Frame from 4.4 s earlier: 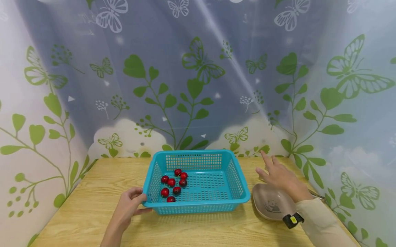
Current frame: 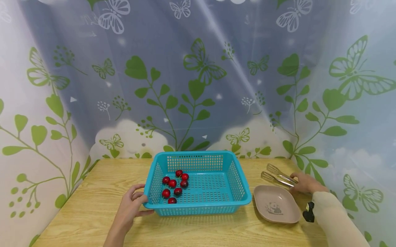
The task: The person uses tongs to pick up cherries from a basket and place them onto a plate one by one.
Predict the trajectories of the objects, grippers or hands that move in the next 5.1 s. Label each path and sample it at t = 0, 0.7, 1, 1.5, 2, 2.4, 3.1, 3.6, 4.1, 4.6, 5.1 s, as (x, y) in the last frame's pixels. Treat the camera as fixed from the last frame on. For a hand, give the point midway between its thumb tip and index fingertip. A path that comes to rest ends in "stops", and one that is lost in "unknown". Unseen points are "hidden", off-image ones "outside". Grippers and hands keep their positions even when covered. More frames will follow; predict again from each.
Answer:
metal tongs: (285, 179) (282, 171) (279, 164) (271, 158) (260, 154) (249, 151) (238, 149) (227, 152) (218, 157) (214, 159) (212, 161)
right hand: (285, 180) (283, 170) (278, 165) (270, 159) (258, 155) (249, 152) (237, 149) (227, 151) (219, 155) (216, 156) (214, 159)

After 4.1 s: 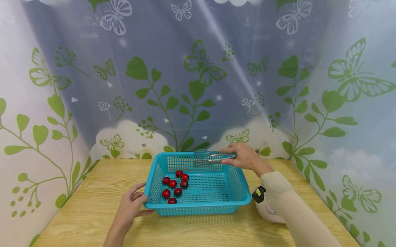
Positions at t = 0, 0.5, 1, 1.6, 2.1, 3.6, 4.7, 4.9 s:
metal tongs: (218, 157) (214, 159) (212, 161) (207, 166) (204, 168) (201, 174) (204, 166) (206, 165)
dark red cherry: (184, 185) (184, 185) (184, 185) (184, 185) (184, 185) (185, 184) (185, 173) (186, 172)
right hand: (219, 155) (216, 157) (214, 159) (210, 164) (206, 166) (202, 170) (207, 163) (208, 163)

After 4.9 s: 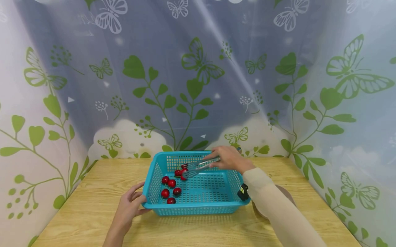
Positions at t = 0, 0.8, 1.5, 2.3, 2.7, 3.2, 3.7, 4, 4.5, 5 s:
metal tongs: (205, 164) (210, 163) (215, 163) (218, 162) (221, 162) (232, 161) (242, 164) (247, 164) (255, 167) (263, 170)
dark red cherry: (185, 171) (189, 170) (193, 169) (195, 169) (198, 168) (207, 166) (217, 166) (221, 167) (228, 169) (235, 171)
right hand: (207, 162) (212, 161) (217, 161) (219, 160) (223, 160) (233, 159) (244, 161) (247, 162) (255, 165) (262, 168)

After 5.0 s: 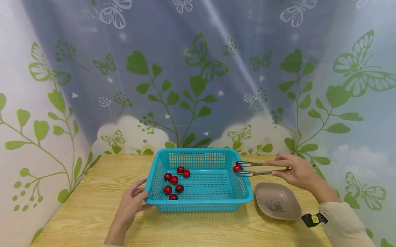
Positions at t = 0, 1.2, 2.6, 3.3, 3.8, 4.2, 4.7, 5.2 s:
metal tongs: (266, 168) (291, 175) (295, 188) (293, 192) (294, 185) (287, 172) (268, 163) (254, 160)
dark red cherry: (238, 169) (261, 175) (266, 187) (266, 191) stops
right hand: (266, 166) (290, 174) (292, 184) (290, 188) (292, 182) (285, 171) (267, 162) (254, 159)

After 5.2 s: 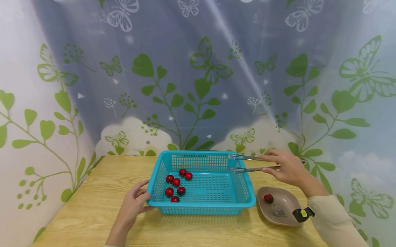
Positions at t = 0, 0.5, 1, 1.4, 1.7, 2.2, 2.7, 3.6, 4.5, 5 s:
metal tongs: (257, 164) (243, 163) (236, 163) (227, 161) (224, 162) (216, 165) (208, 167) (199, 171) (196, 178) (197, 174)
dark red cherry: (181, 191) (181, 191) (181, 191) (181, 191) (181, 191) (181, 191) (181, 191) (181, 191) (181, 189) (182, 181)
right hand: (257, 162) (244, 161) (238, 160) (229, 160) (226, 160) (219, 162) (211, 163) (202, 167) (199, 173) (201, 170)

